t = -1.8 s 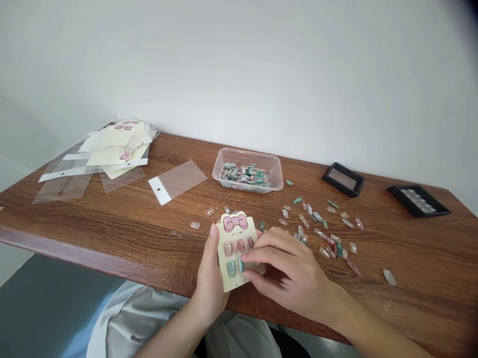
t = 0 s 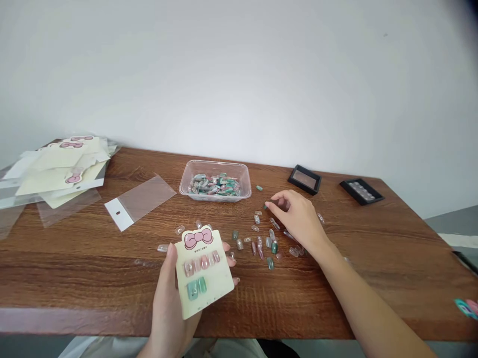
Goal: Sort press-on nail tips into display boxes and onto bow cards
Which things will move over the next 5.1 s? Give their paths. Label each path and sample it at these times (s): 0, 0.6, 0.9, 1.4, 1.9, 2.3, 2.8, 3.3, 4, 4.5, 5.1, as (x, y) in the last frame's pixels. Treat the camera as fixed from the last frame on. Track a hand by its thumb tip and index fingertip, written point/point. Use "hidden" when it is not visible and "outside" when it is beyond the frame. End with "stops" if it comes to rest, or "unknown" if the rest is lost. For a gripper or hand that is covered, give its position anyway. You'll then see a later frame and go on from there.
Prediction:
dark green glossy nail tip: (265, 207) (263, 210) (264, 209) (262, 208) (211, 283) (210, 281) (207, 281) stops
dark green glossy nail tip: hidden hidden hidden hidden (268, 203) (268, 203) (268, 203) (268, 203) (263, 205) (262, 207) (245, 223)
left hand: (181, 240)/(210, 234) (181, 241)/(207, 229) (182, 240)/(209, 230) (179, 238)/(215, 234) (181, 239)/(222, 243) (182, 238)/(220, 240) (180, 242)/(213, 240) (180, 243)/(204, 235) (185, 242)/(206, 230) (185, 242)/(205, 229) (178, 238)/(217, 235)
right hand: (269, 203)/(272, 204) (266, 209)/(264, 211) (266, 212)/(263, 210) (263, 210)/(261, 208) (220, 282)/(215, 282) (219, 280)/(213, 280) (218, 280)/(213, 281) (251, 231)/(243, 230) (265, 203)/(267, 208) (266, 210)/(262, 207) (247, 226)/(248, 223)

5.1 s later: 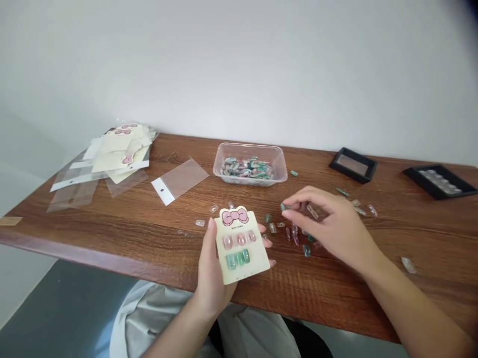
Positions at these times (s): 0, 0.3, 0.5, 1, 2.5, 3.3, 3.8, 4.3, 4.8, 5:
cream bow card with pink and green nails: (240, 245) (241, 244) (241, 244) (241, 244) (235, 247) hidden hidden (225, 246) (244, 244) (248, 246)
green nail tip: (240, 259) (241, 258) (241, 258) (241, 258) (234, 258) hidden hidden (225, 261) (244, 257) (249, 260)
dark green glossy nail tip: (246, 256) (247, 256) (247, 255) (248, 255) (241, 256) hidden hidden (232, 258) (251, 255) (254, 258)
dark green glossy nail tip: (283, 207) (256, 257) (254, 254) (253, 254) (247, 254) hidden hidden (237, 257) (256, 253) (261, 255)
small pale green nail tip: hidden hidden hidden hidden hidden hidden hidden (340, 209) (280, 255) (271, 253)
left hand: (216, 215)/(254, 216) (215, 216)/(257, 224) (217, 215)/(253, 217) (218, 214)/(252, 218) (215, 219)/(234, 216) unknown
right hand: (285, 211)/(285, 207) (260, 257)/(258, 253) (258, 256)/(257, 252) (258, 256)/(258, 254) (281, 261)/(272, 250) (370, 198)/(362, 205) (347, 211)/(340, 212) (344, 211)/(341, 211) (288, 253)/(278, 246) (280, 253)/(270, 247)

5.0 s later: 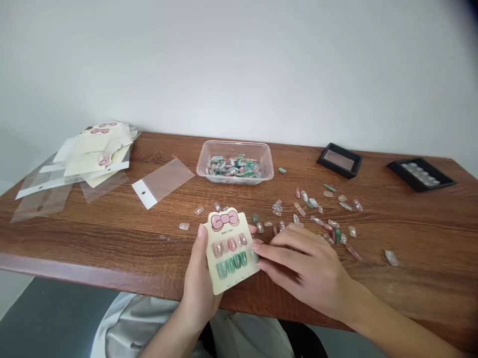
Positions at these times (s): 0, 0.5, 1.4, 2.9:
right hand: (264, 255)/(254, 249) (260, 258)/(251, 251) (260, 260)/(252, 255) (263, 275)/(245, 259)

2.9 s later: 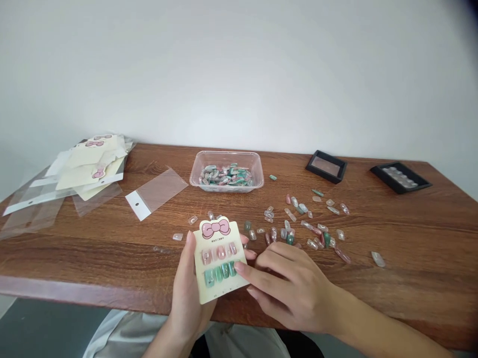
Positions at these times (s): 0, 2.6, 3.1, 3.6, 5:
cream bow card with pink and green nails: (220, 259) hidden hidden (168, 176) (96, 168)
green nail tip: (219, 273) hidden hidden (144, 202) (73, 189)
dark green glossy nail tip: (226, 271) hidden hidden (141, 199) (62, 188)
dark green glossy nail tip: (232, 268) hidden hidden (137, 196) (51, 187)
small pale green nail tip: (238, 266) hidden hidden (133, 193) (39, 187)
clear plastic sleeve with white header: (157, 193) (170, 175) (134, 161) (76, 219) (95, 209)
left hand: (198, 230)/(231, 230) (155, 155)/(154, 150) (98, 133)/(107, 131) (87, 157)/(98, 163) (112, 170)/(115, 176)

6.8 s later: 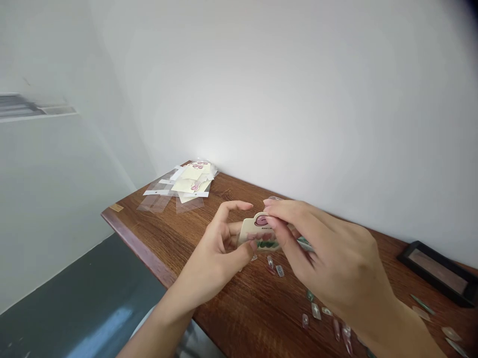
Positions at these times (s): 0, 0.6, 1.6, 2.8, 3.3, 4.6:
cream bow card with pink and green nails: (260, 232) (256, 236) (247, 244) (252, 257) (259, 253) (283, 307)
green nail tip: (256, 239) (252, 249) (240, 255) (244, 271) (252, 272) (282, 344)
dark green glossy nail tip: (267, 245) (258, 249) (246, 256) (251, 272) (260, 273) (296, 342)
dark green glossy nail tip: (273, 245) (264, 248) (251, 256) (258, 274) (268, 273) (309, 342)
small pale green nail tip: (275, 240) (270, 247) (257, 256) (265, 276) (276, 275) (323, 344)
clear plastic sleeve with white header: (258, 242) (250, 246) (245, 244) (250, 260) (258, 264) (285, 314)
left hand: (263, 236)/(253, 209) (245, 216)/(257, 216) (233, 209)/(240, 218) (226, 207)/(232, 216) (240, 223)/(244, 217) (230, 252)/(241, 260)
right hand: (277, 220)/(267, 220) (276, 218)/(267, 216) (260, 237)/(253, 230) (263, 236)/(262, 206) (271, 230)/(263, 208) (300, 237)/(298, 260)

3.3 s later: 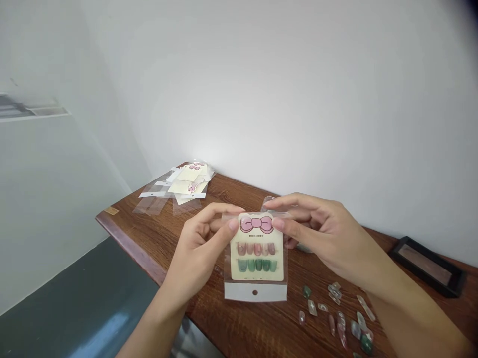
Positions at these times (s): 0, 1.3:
cream bow card with pink and green nails: (257, 247) (280, 292)
green nail tip: (251, 265) (280, 325)
dark green glossy nail tip: (258, 265) (293, 322)
dark green glossy nail tip: (266, 265) (305, 321)
small pale green nail tip: (273, 266) (317, 322)
clear plastic sleeve with white header: (256, 257) (282, 299)
left hand: (238, 219)/(242, 213) (230, 243)/(240, 252)
right hand: (268, 224)/(260, 204) (295, 229)/(294, 250)

